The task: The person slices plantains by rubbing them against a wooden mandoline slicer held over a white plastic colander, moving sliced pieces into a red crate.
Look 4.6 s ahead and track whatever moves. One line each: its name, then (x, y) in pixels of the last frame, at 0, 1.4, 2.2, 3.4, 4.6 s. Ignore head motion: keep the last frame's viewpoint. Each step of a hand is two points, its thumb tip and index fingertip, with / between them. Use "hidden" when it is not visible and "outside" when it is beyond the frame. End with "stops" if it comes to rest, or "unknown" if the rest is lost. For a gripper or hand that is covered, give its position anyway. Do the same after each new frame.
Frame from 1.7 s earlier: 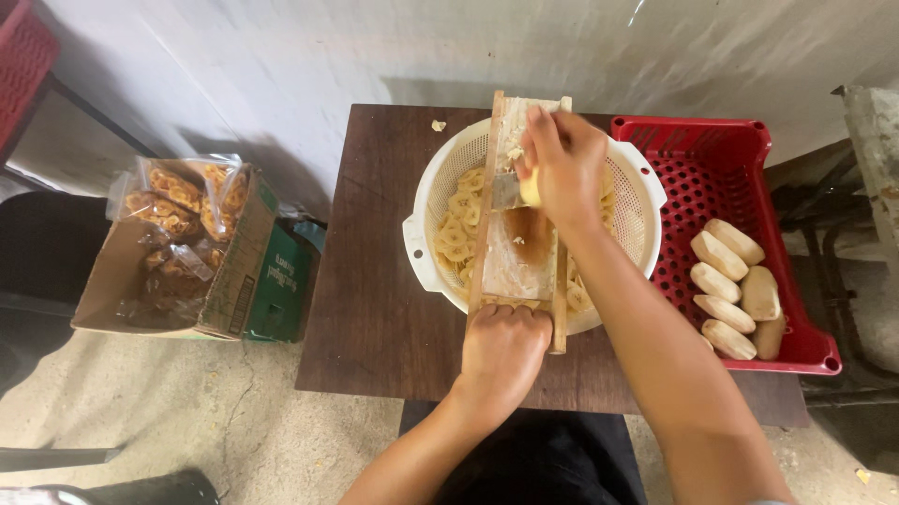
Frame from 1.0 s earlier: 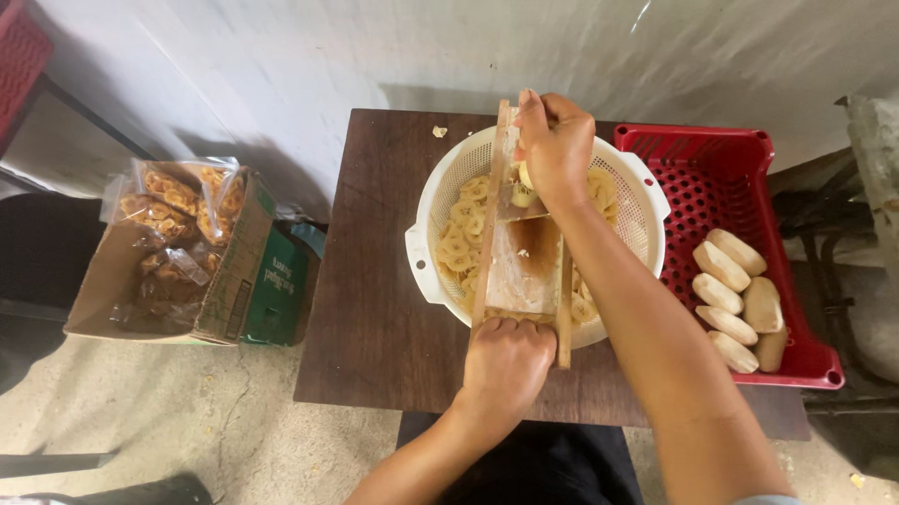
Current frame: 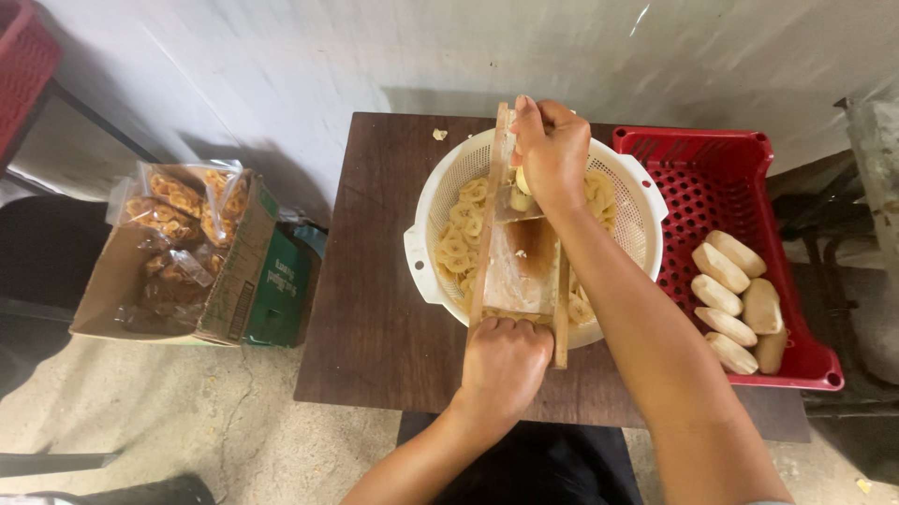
peeled plantain: (524, 178) (540, 251) (537, 198) (542, 251) (538, 212)
right hand: (521, 96)/(514, 125) (540, 178)/(536, 210) (540, 120)/(534, 153) (539, 178)/(532, 211) (531, 146)/(525, 178)

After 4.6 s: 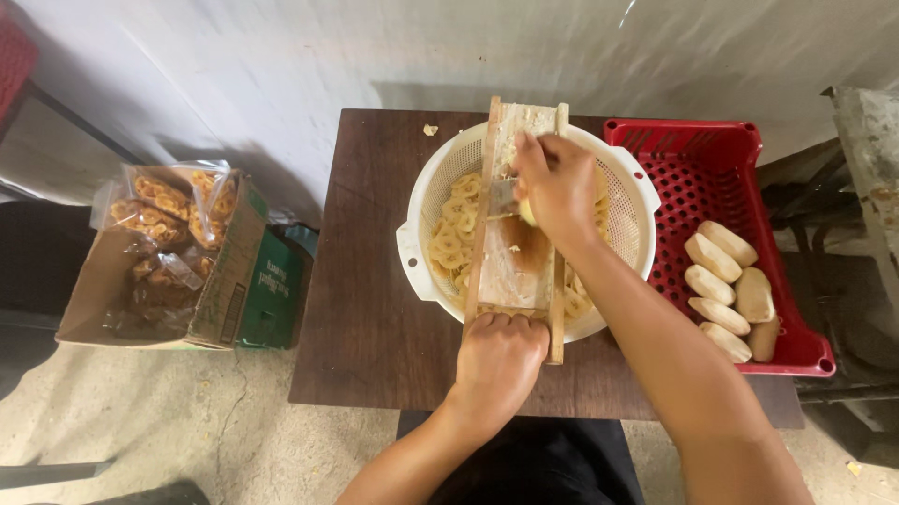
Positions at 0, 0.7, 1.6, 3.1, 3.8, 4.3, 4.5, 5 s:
peeled plantain: (528, 209) (528, 233) (526, 215) (521, 176) (527, 242) (521, 166) (531, 222) (514, 182)
right hand: (519, 143)/(514, 175) (524, 161)/(518, 193) (530, 145)/(522, 175) (514, 99)/(513, 138) (516, 176)/(517, 213) (514, 92)/(516, 131) (520, 151)/(523, 189) (502, 104)/(504, 144)

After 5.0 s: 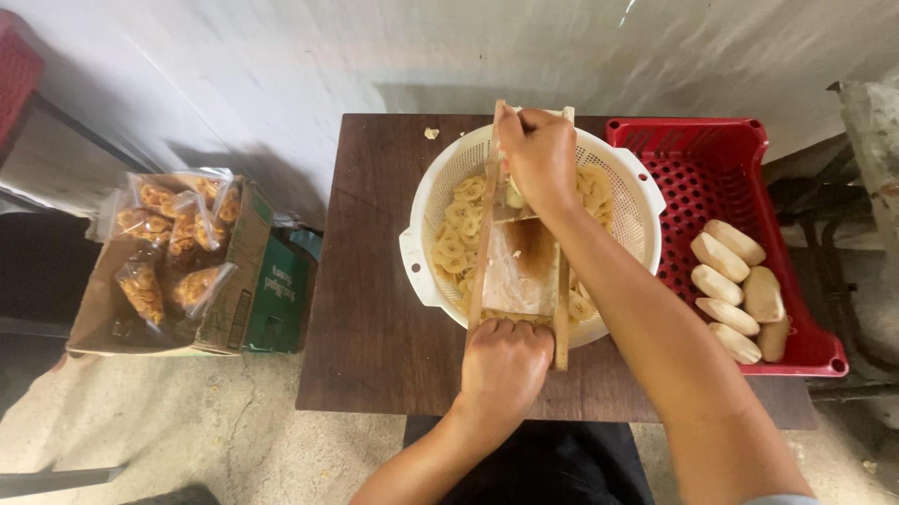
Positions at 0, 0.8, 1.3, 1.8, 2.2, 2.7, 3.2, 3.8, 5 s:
peeled plantain: (515, 185) (524, 213) (523, 187) (520, 216) (512, 194) (521, 233) (520, 171) (519, 191) (512, 182)
right hand: (502, 107)/(505, 147) (509, 146)/(512, 185) (508, 116)/(509, 155) (507, 146)/(497, 170) (495, 115)/(488, 146) (507, 171)/(498, 192) (509, 96)/(504, 124) (506, 121)/(504, 142) (491, 106)/(494, 139)

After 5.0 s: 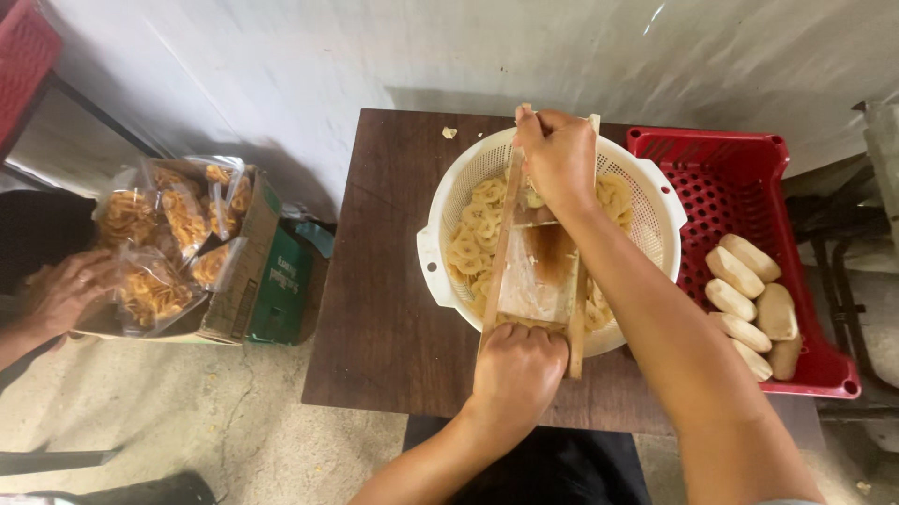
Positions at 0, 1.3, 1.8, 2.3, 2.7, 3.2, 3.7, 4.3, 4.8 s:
peeled plantain: (534, 187) (545, 223) (538, 202) (549, 258) (538, 204) (537, 256) (536, 190) (540, 193) (544, 197)
right hand: (518, 109)/(518, 143) (533, 158)/(533, 189) (527, 119)/(537, 149) (537, 198)/(531, 225) (522, 130)/(535, 157) (525, 201)/(523, 231) (518, 108)/(533, 135) (518, 209)/(524, 230) (530, 128)/(527, 151)

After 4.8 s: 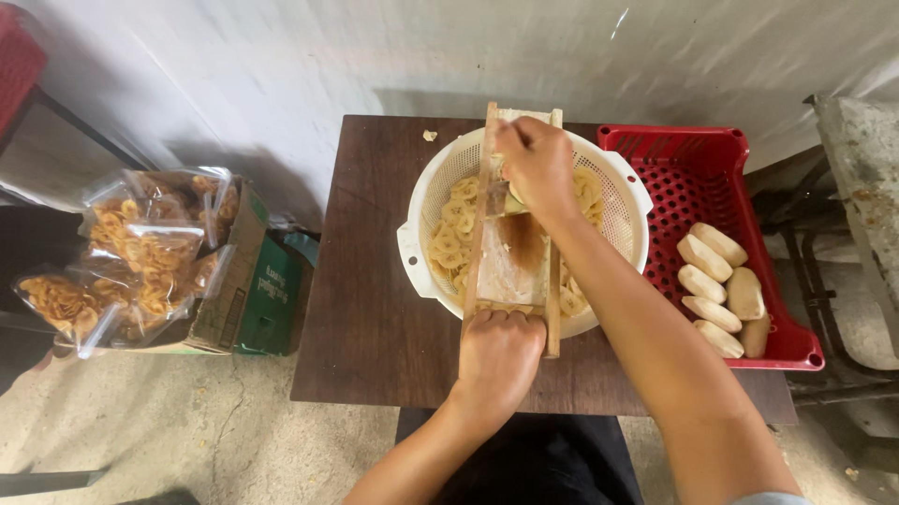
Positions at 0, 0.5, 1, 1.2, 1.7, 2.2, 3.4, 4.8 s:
peeled plantain: (515, 191) (514, 181) (512, 172) (528, 181) (517, 193) (529, 224) hidden (519, 185)
right hand: (499, 127)/(498, 149) (491, 209)/(490, 213) (509, 110)/(510, 110) (514, 115)/(508, 121) (512, 127)/(511, 137) (511, 164)/(505, 183) (503, 161)/(505, 173) (500, 126)/(498, 135)

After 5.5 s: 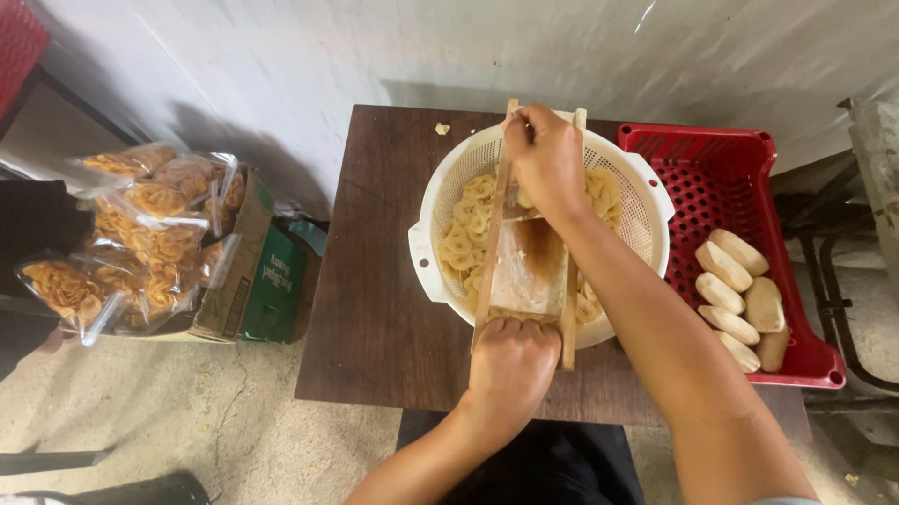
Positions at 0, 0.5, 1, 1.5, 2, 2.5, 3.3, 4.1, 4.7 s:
peeled plantain: (525, 195) (526, 199) (526, 203) (567, 198) (544, 218) (541, 236) (540, 260) (542, 245) (539, 175)
right hand: (515, 121)/(510, 128) (504, 211)/(503, 220) (518, 128)/(519, 132) (555, 219)/(562, 178) (543, 230)/(552, 185) (541, 247)/(547, 210) (544, 280)/(547, 235) (545, 259)/(552, 225) (543, 177)/(546, 144)

